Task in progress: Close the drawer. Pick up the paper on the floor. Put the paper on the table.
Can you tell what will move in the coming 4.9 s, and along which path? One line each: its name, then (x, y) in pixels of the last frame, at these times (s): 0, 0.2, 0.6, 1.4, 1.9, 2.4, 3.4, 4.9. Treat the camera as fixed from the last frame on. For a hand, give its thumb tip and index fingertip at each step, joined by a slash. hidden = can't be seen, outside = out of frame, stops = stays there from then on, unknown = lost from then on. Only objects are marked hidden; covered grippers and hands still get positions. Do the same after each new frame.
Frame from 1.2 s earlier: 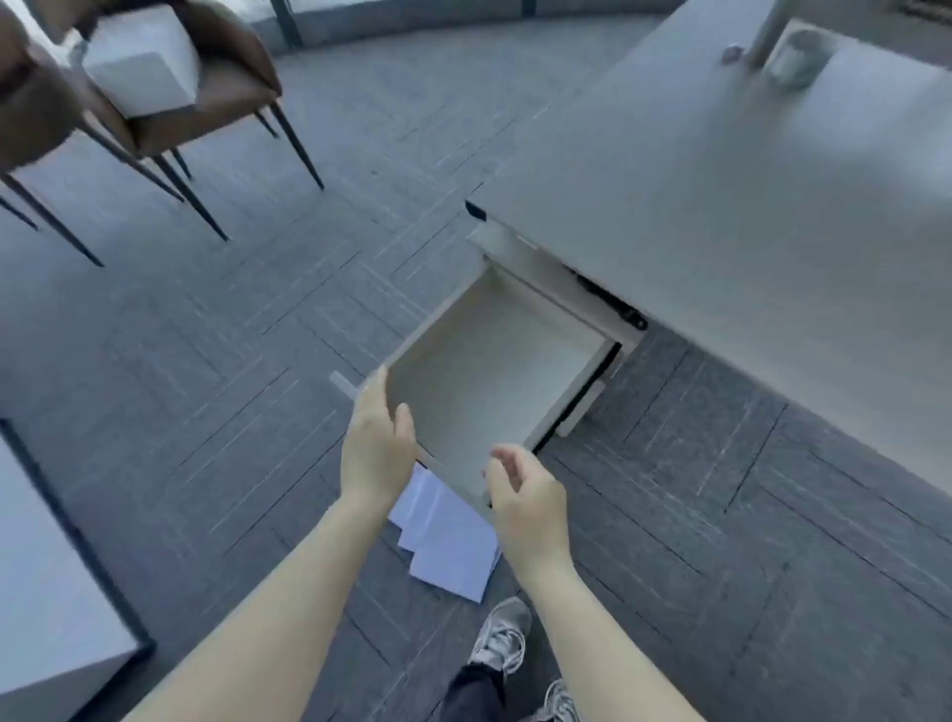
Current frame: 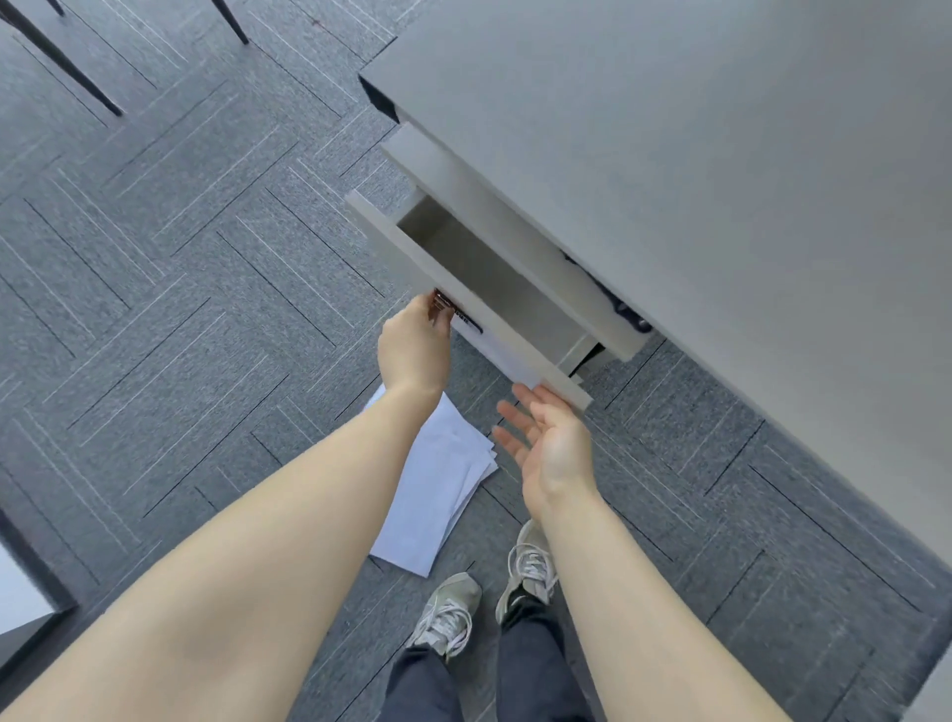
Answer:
light gray drawer with black lock: (470, 310) (503, 286) (507, 276) (497, 285) (497, 285) (497, 285) (497, 285) hidden
stack of white paper sheets: (430, 479) (430, 479) (430, 479) (430, 479) (430, 479) (425, 473) (420, 357) outside
left hand: (442, 305)/(439, 306) (475, 270)/(470, 273) (480, 267)/(466, 268) (383, 348)/(390, 363) (334, 456)/(334, 455) (378, 457)/(366, 442) (320, 393)/(309, 386) outside
right hand: (533, 404)/(533, 383) (564, 369)/(566, 344) (567, 364)/(569, 340) (526, 383)/(537, 367) (417, 530)/(433, 519) (430, 492)/(446, 501) (402, 439)/(392, 448) outside

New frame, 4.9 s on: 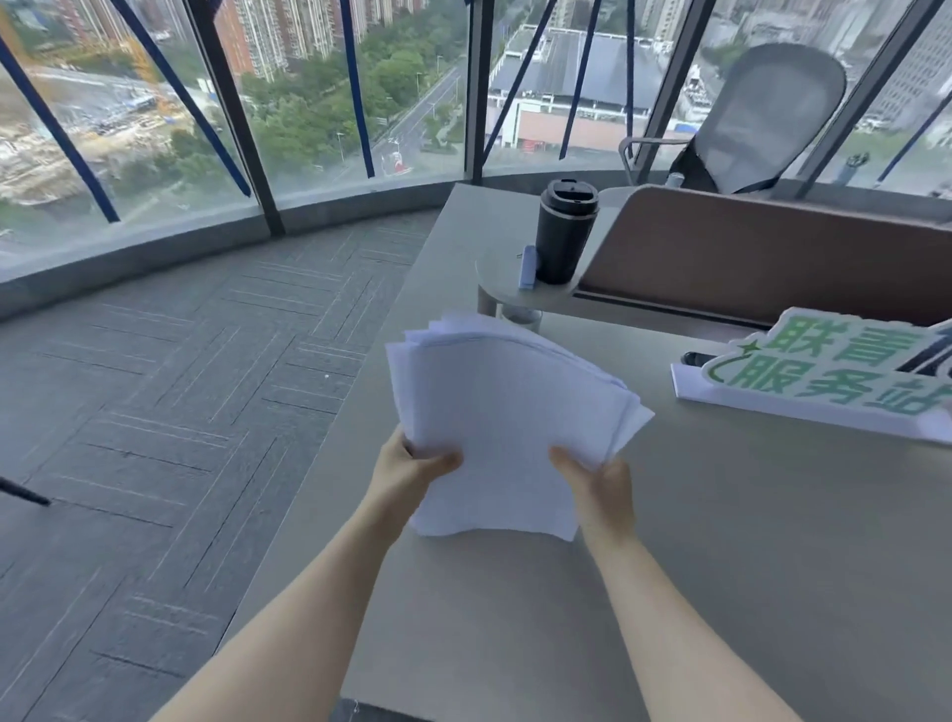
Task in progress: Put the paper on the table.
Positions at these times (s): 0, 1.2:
stack of white paper sheets: (503, 424) (411, 430)
left hand: (463, 461)/(449, 430) (356, 419)/(333, 386)
right hand: (546, 456)/(549, 450) (480, 431)/(486, 444)

